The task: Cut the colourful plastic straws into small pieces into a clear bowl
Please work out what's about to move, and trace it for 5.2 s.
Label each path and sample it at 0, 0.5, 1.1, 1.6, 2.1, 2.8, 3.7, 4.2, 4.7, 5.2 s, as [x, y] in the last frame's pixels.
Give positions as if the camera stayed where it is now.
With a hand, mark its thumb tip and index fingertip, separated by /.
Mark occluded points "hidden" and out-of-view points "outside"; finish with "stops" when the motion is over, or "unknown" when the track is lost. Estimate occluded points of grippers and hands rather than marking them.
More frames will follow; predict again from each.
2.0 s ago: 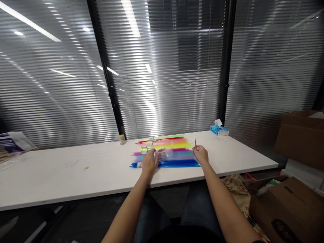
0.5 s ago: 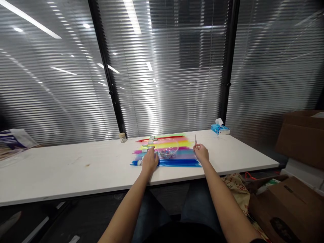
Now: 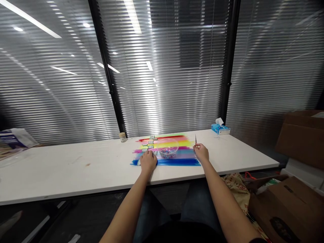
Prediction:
small red-handled scissors: [196, 142] [196, 143] [196, 143] [196, 142] [196, 143] [185, 137] [175, 138] [178, 138] [188, 137] [200, 131]
left hand: [153, 155]/[153, 155] [153, 155]/[153, 155] [153, 155]/[153, 155] [153, 155]/[153, 155] [153, 154]/[151, 147] [155, 155]/[154, 148] [156, 156]/[156, 155] [156, 156]/[156, 155] [156, 156]/[156, 154] [159, 152]/[159, 149]
right hand: [193, 145]/[195, 147] [193, 145]/[194, 147] [193, 147]/[194, 147] [194, 147]/[194, 147] [193, 147]/[194, 147] [185, 140]/[187, 139] [175, 141]/[176, 139] [177, 142]/[178, 139] [188, 139]/[189, 136] [196, 135]/[198, 132]

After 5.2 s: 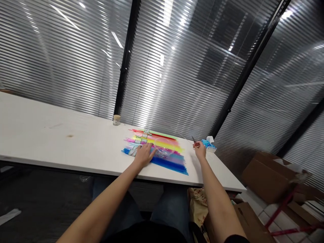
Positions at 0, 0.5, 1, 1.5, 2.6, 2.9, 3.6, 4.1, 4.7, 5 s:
small red-handled scissors: [195, 142] [164, 137] [162, 141] [165, 141] [169, 144] [172, 148] [165, 155] [162, 156] stops
long translucent white straw: [163, 146] [137, 146] [121, 155] [125, 151] [116, 153] [113, 159] [110, 150] [108, 147] [118, 161] [115, 146]
left hand: [154, 148]/[153, 145] [157, 144]/[156, 139] [150, 143]/[153, 147] [150, 144]/[152, 149] [156, 145]/[155, 150] [157, 144]/[157, 149] [157, 144]/[153, 152] [159, 146]/[155, 153] [159, 145]/[155, 152] [158, 143]/[154, 150]
right hand: [191, 144]/[193, 142] [165, 139]/[162, 138] [163, 142]/[161, 142] [163, 141]/[164, 143] [166, 143]/[167, 145] [166, 148]/[169, 150] [165, 150]/[163, 161] [159, 151]/[159, 160] [159, 152]/[159, 159] [158, 155]/[161, 160]

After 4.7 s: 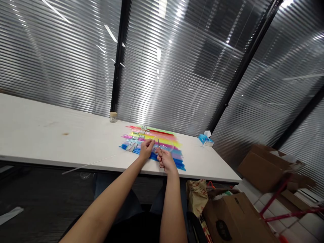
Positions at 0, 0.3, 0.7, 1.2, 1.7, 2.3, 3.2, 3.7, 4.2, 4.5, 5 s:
small red-handled scissors: [159, 150] [159, 149] [160, 149] [160, 151] [160, 149] [167, 150] [166, 147] [167, 152] [161, 155] stops
long translucent white straw: [114, 157] [111, 143] [116, 132] [115, 134] [115, 134] [115, 134] [116, 133] [116, 132] [118, 132] stops
right hand: [155, 147]/[156, 153] [154, 150]/[157, 155] [155, 149]/[159, 155] [155, 148]/[159, 156] [154, 150]/[156, 155] [160, 150]/[161, 151] [160, 149]/[163, 148] [161, 146]/[164, 152] [156, 147]/[154, 156] stops

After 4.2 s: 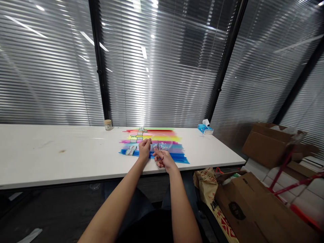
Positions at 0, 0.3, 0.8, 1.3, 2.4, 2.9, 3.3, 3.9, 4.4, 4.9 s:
long translucent white straw: [111, 140] [112, 139] [113, 138] [112, 138] [114, 139] [115, 138] [115, 138] [117, 140] stops
left hand: [151, 138]/[150, 146] [152, 139]/[151, 146] [153, 140]/[151, 147] [154, 140]/[152, 148] [155, 141]/[153, 147] [157, 141]/[153, 148] [157, 142]/[153, 149] [155, 140]/[152, 147] [156, 141]/[153, 147] [157, 142]/[152, 149]

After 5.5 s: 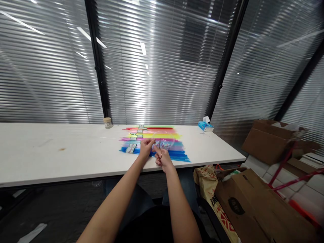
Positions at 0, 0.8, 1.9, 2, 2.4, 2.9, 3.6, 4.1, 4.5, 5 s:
long translucent white straw: [117, 138] [118, 138] [119, 139] [119, 139] [120, 139] [121, 139] [121, 140] stops

